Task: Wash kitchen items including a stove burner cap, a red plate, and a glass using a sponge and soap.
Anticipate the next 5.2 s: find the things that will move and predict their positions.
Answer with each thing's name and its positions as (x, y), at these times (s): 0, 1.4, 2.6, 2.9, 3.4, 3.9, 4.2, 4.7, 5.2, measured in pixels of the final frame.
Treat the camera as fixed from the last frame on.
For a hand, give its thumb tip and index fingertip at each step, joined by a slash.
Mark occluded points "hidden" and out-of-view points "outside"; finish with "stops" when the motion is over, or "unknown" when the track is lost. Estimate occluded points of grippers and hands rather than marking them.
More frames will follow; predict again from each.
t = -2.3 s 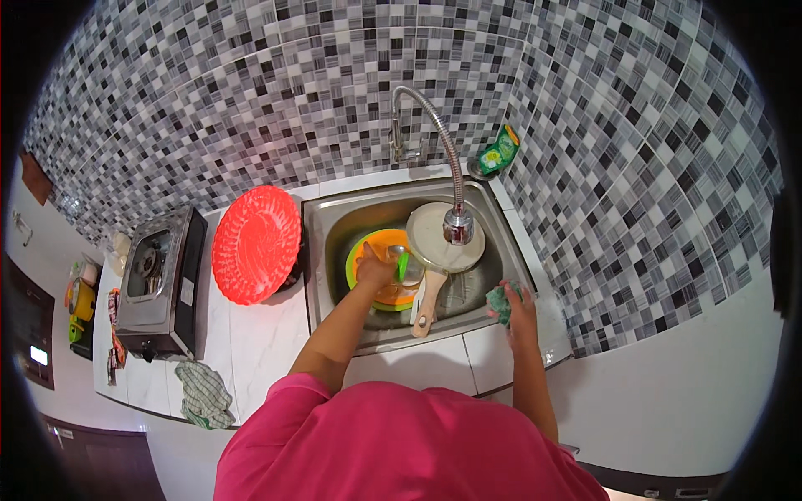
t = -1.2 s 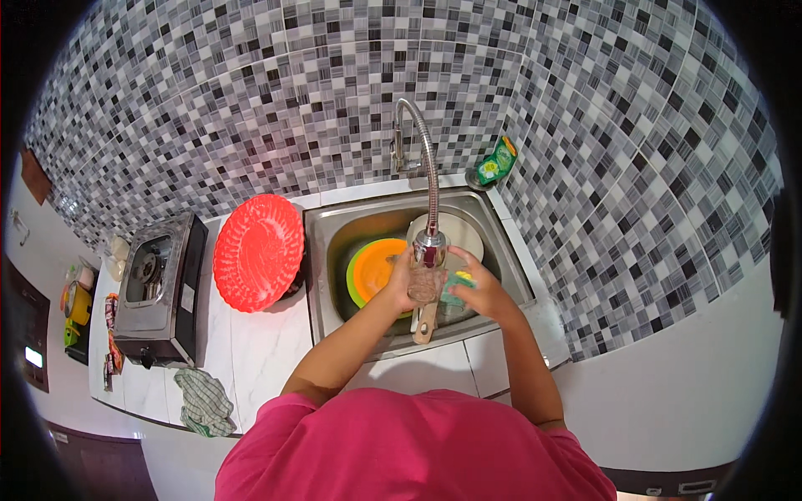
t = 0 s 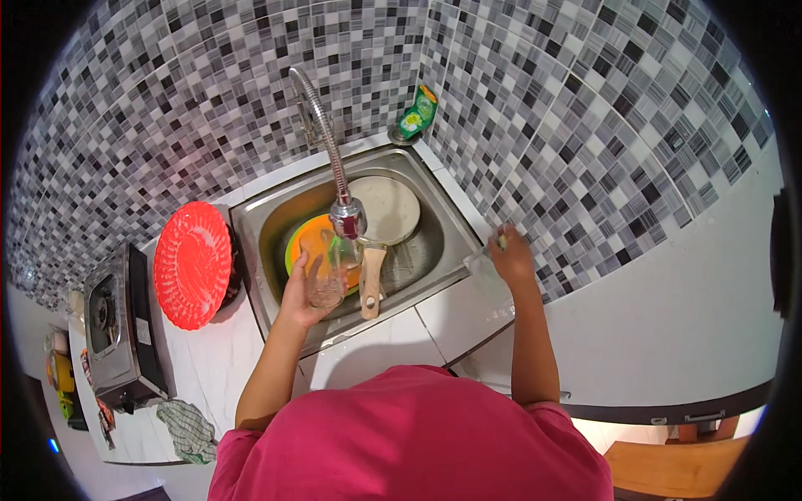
clear drinking glass: (326, 278) (311, 257) (316, 278) (301, 261) (302, 274) (321, 277) (296, 258) (295, 266) (327, 277)
green and yellow sponge: (501, 240) (307, 280) hidden hidden (288, 260) (323, 218) (322, 220) (322, 225) (321, 229)
left hand: (304, 250)/(326, 255) (295, 251)/(318, 243) (297, 252)/(318, 249) (282, 249)/(311, 243) (277, 253)/(315, 245) (313, 261)/(324, 254) (277, 249)/(307, 241) (273, 253)/(311, 241) (307, 251)/(333, 253)
right hand: (488, 240)/(497, 235) (294, 277)/(289, 267) (296, 227)/(291, 215) (303, 276)/(279, 259) (300, 266)/(281, 250) (309, 223)/(307, 217) (298, 285)/(280, 262) (302, 292)/(276, 270) (307, 223)/(315, 225)

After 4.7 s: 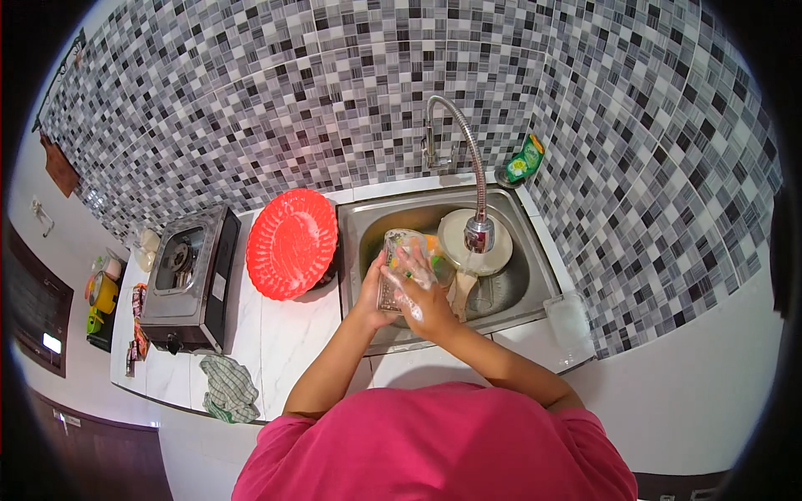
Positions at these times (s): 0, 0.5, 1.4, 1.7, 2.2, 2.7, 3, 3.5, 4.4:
clear drinking glass: (399, 268) (422, 287) (392, 262) (404, 282) (401, 273) (404, 281) (407, 281) (418, 282) (409, 274)
green and yellow sponge: (432, 238) (431, 242) (415, 244) (410, 245) (413, 248) (417, 251) (421, 257) (426, 252) (418, 251)
left hand: (382, 251)/(418, 251) (412, 259)/(432, 267) (372, 249)/(405, 248) (385, 256)/(421, 269) (391, 254)/(415, 256) (387, 263)/(423, 269) (389, 260)/(425, 267) (408, 262)/(429, 267) (388, 255)/(425, 261)
right hand: (401, 292)/(385, 266) (420, 233)/(426, 237) (385, 304)/(368, 281) (409, 248)/(408, 234) (399, 267)/(391, 250) (405, 270)/(393, 249) (412, 278)/(404, 257) (416, 252)/(416, 236) (418, 258)/(418, 219)

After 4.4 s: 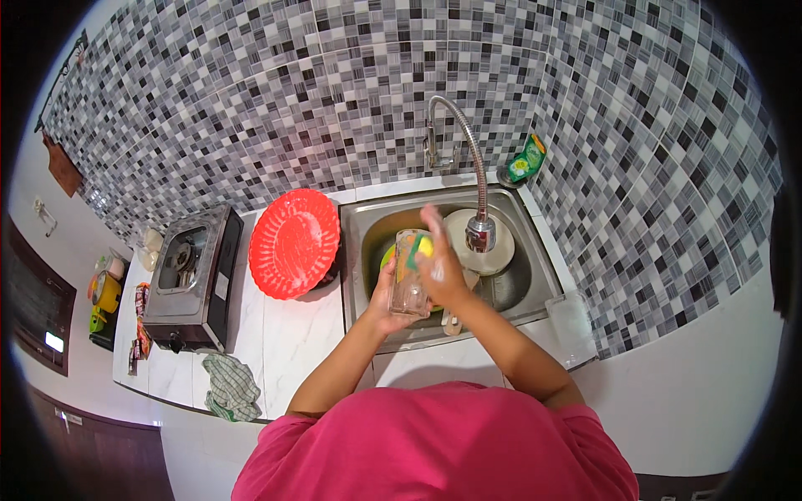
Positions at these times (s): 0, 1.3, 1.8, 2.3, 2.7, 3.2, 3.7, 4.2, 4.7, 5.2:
clear drinking glass: (411, 274) (406, 259) (420, 283) (406, 258) (401, 260) (422, 281) (406, 259) (419, 293) (408, 278) (426, 278)
green and yellow sponge: (420, 252) (406, 295) (434, 238) (408, 286) (405, 286) (432, 239) (411, 282) (452, 223) (423, 268) (420, 280)
left hand: (390, 255)/(427, 262) (384, 251)/(418, 251) (406, 254)/(430, 266) (392, 250)/(423, 249) (382, 250)/(419, 248) (412, 261)/(431, 267) (392, 253)/(421, 252) (418, 306)/(422, 273) (415, 307)/(405, 265) (425, 302)/(422, 253)
right hand: (419, 258)/(420, 220) (399, 292)/(391, 264) (426, 236)/(428, 224) (403, 282)/(404, 247) (397, 286)/(405, 246) (423, 242)/(424, 227) (403, 284)/(407, 249) (434, 221)/(442, 221) (429, 266)/(424, 250) (417, 289)/(407, 274)

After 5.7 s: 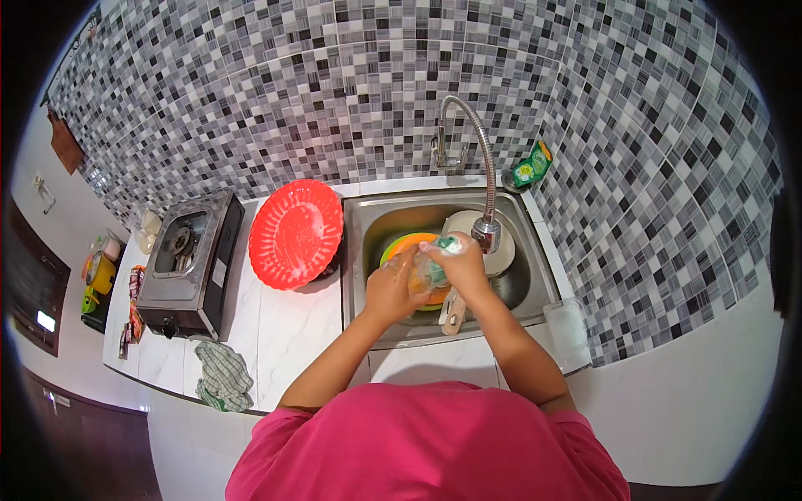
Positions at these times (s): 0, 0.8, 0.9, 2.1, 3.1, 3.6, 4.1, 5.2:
clear drinking glass: (427, 271) (428, 275) (427, 274) (416, 286) (415, 282) (409, 275) (409, 278) (260, 309)
green and yellow sponge: (441, 257) (436, 267) (434, 270) (419, 291) (433, 264) (425, 275) (428, 277) (443, 295)
left hand: (427, 294)/(415, 247) (428, 298)/(419, 254) (425, 298)/(418, 255) (418, 315)/(437, 272) (402, 252)/(423, 254) (389, 246)/(425, 247) (396, 249)/(426, 253) (290, 310)/(258, 302)
right hand: (423, 248)/(432, 249) (425, 253)/(430, 254) (424, 254)/(429, 254) (415, 307)/(410, 284) (417, 255)/(436, 228) (406, 268)/(428, 235) (413, 262)/(426, 232) (447, 274)/(447, 272)

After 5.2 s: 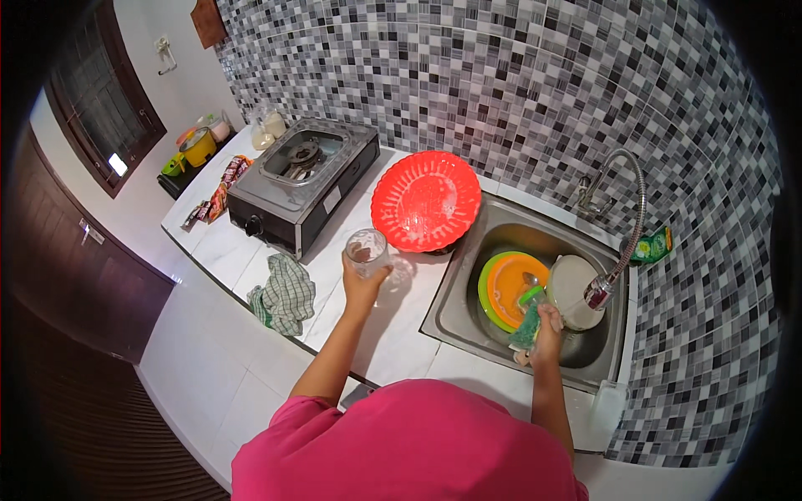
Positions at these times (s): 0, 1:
clear drinking glass: (367, 254) (376, 235)
green and yellow sponge: (529, 326) (567, 297)
left hand: (391, 268)/(363, 245) (464, 299)/(456, 275)
right hand: (543, 309)/(543, 307) (588, 298)/(586, 287)

